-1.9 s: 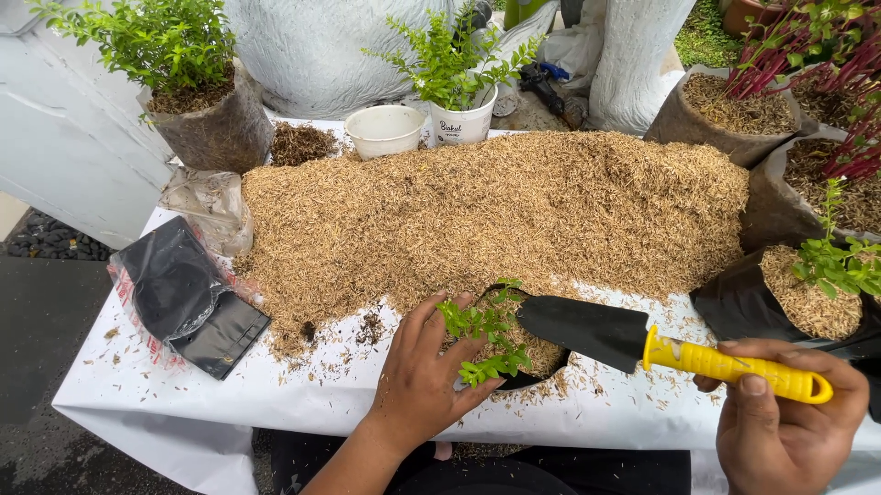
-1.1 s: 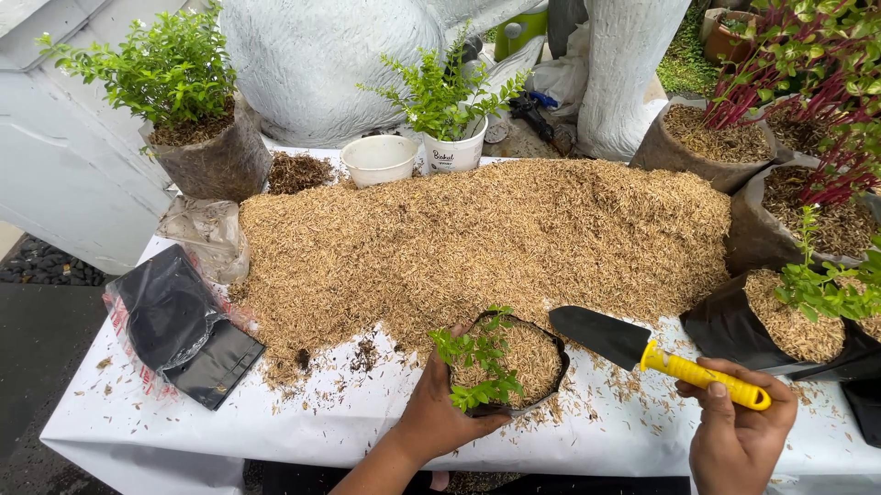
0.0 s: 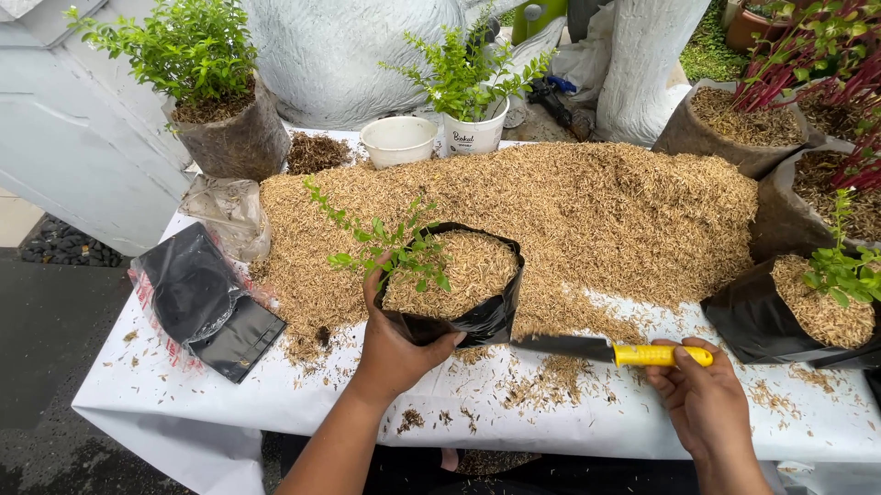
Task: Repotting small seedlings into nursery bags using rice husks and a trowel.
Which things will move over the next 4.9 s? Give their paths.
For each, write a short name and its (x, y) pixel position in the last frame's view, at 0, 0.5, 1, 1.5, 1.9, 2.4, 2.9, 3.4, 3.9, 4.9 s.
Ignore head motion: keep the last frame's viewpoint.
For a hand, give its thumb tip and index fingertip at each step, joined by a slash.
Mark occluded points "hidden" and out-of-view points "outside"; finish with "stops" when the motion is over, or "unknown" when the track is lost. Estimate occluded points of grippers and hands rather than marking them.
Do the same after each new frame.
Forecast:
trowel with yellow handle: (613, 352) (592, 286) (657, 294) (654, 317) (667, 314) (582, 287) (573, 288) stops
seedling in black nursery bag: (452, 285) (480, 337) (496, 334) (493, 335) (502, 332) (502, 340) (487, 344) stops
left hand: (459, 334)/(389, 256) (484, 387)/(421, 312) (497, 378)/(446, 308) (496, 375)/(444, 307) (500, 379)/(445, 308) (501, 386)/(451, 311) (497, 386)/(446, 309) (497, 373)/(445, 319) (495, 369)/(469, 325) (501, 367)/(485, 313)
right hand: (680, 352)/(687, 345) (647, 302)/(663, 296) (750, 305)/(779, 295) (764, 317)/(791, 306) (787, 337)/(807, 320) (634, 315)/(645, 310) (516, 361)/(492, 310) (518, 399)/(501, 345) (510, 397)/(502, 359) (503, 400)/(495, 348)

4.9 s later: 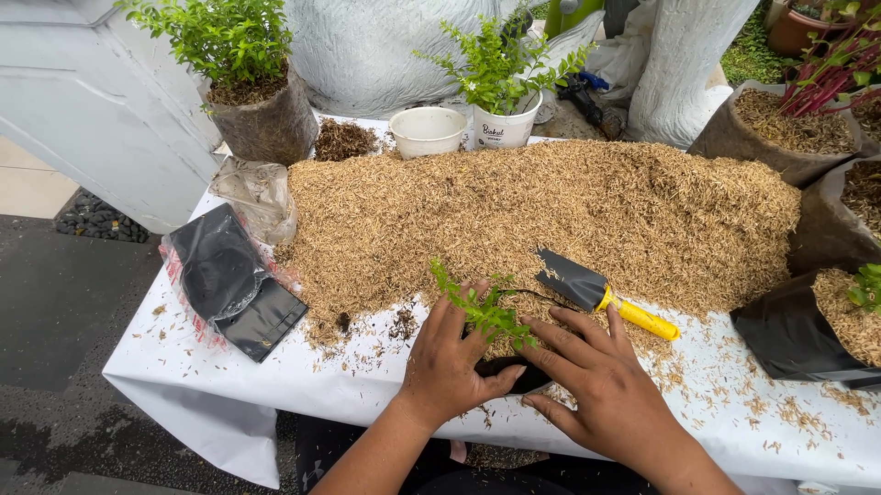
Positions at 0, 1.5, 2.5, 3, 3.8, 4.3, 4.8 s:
seedling in black nursery bag: (512, 340) (517, 338) (523, 340) (505, 320) (646, 348) (859, 448) outside
left hand: (523, 366)/(510, 311) (527, 369)/(515, 324) (525, 390)/(454, 306) (503, 356)/(450, 295) (637, 413)/(586, 303) outside/(815, 416) (875, 479)/(864, 389)
right hand: (524, 399)/(518, 346) (519, 395)/(518, 319) (557, 403)/(594, 306) (519, 392)/(564, 314) (605, 413)/(695, 338) (784, 494)/outside (838, 476)/outside

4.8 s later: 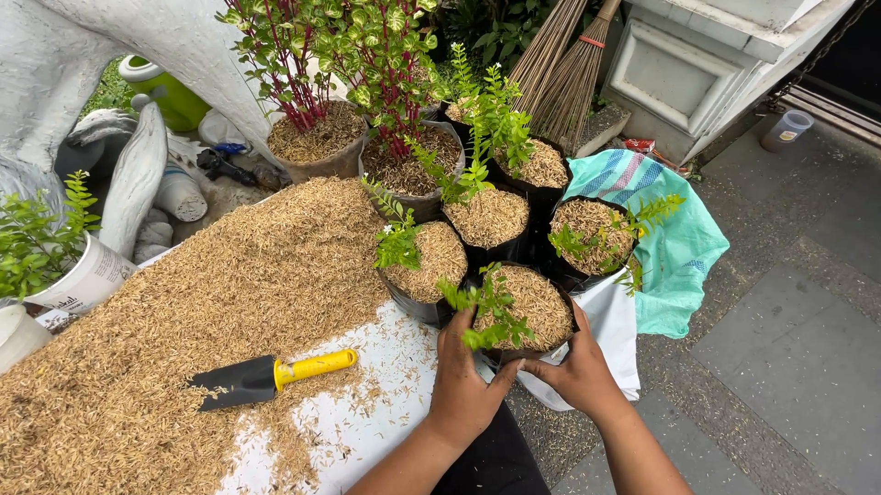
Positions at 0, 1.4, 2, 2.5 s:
seedling in black nursery bag: (520, 312) (523, 294) stops
left hand: (519, 361)/(470, 306) (515, 348)/(473, 301) (500, 365)/(489, 346) (387, 489)/(393, 471)
right hand: (521, 365)/(561, 293) (524, 355)/(573, 304) (531, 366)/(562, 332) (471, 416)/(478, 396)

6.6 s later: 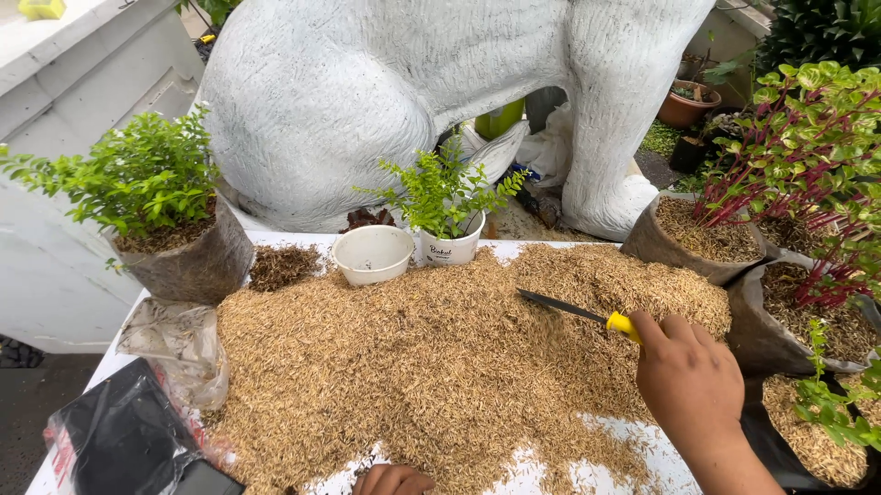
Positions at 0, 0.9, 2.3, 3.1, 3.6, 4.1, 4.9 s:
trowel with yellow handle: (603, 319) (610, 407) (581, 394) stops
empty black nursery bag: hidden hidden outside outside outside (216, 483) (211, 488)
left hand: (455, 494)/(439, 486) (435, 494)/(430, 477) outside outside outside outside outside
right hand: (658, 341)/(638, 323) (637, 439)/(638, 402) outside outside outside outside outside

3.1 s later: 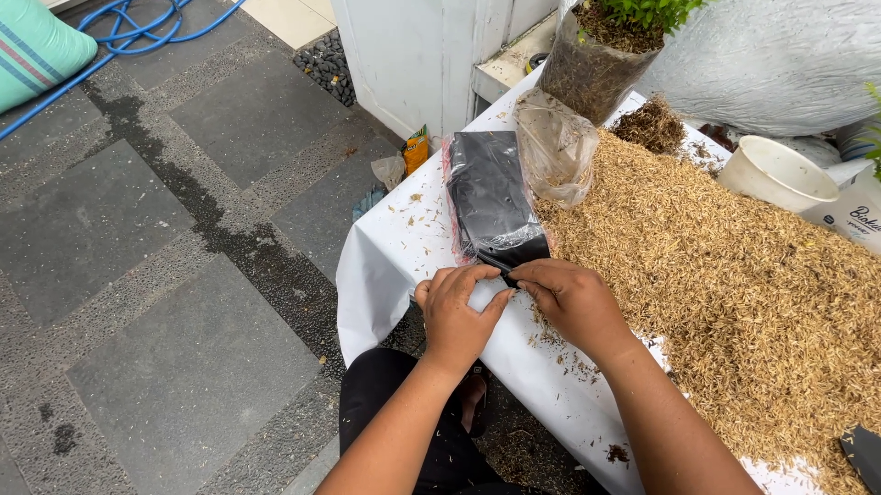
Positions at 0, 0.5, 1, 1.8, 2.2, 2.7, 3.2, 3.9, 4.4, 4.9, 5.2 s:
empty black nursery bag: (520, 260) (513, 266) (539, 264) (527, 265) (531, 274) (632, 321) (754, 357) (808, 342) (753, 335) (868, 437) outside
empty black nursery bag: hidden hidden hidden hidden hidden (620, 275) (677, 346) (496, 184) (506, 199) (515, 210) (515, 210)
left hand: (508, 291)/(495, 274) (509, 298)/(508, 286) (515, 290)/(513, 271) (501, 284)/(510, 282) (517, 276)/(523, 258) (609, 359)/(607, 276) (658, 355)/(665, 361) (494, 216)/(475, 172) (549, 279)/(527, 221) (768, 370)/(760, 323) (802, 417)/(805, 422)
right hand: (522, 280)/(512, 275) (522, 276)/(522, 268) (552, 290)/(547, 288) (549, 295)/(553, 280) (558, 268)/(557, 267) (648, 324)/(644, 328) (774, 366)/(757, 346) outside (825, 364)/(827, 363) outside outside

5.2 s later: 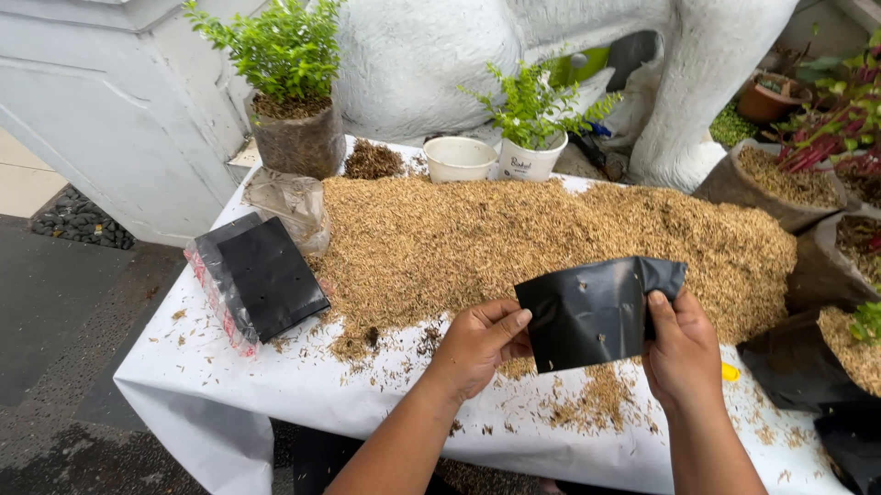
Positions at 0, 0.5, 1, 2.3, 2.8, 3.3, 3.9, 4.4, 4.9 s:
empty black nursery bag: (599, 313) (514, 297) (542, 321) (542, 321) (518, 308) (498, 307) (505, 318) (513, 330) (533, 330)
left hand: (526, 318)/(531, 320) (537, 320)/(537, 323) (567, 335)/(562, 322) (589, 353)/(580, 331) (566, 351)/(569, 337) (547, 346)/(540, 358) (530, 346)/(523, 357) (549, 366)/(546, 365) (520, 363)/(514, 338)
right hand: (656, 294)/(647, 280) (558, 338)/(557, 312) (572, 354)/(569, 327) (592, 357)/(588, 360) (570, 357)/(573, 345) (551, 360)/(558, 354) (574, 361)/(547, 341) (559, 364)/(558, 368) (572, 357)/(558, 345)

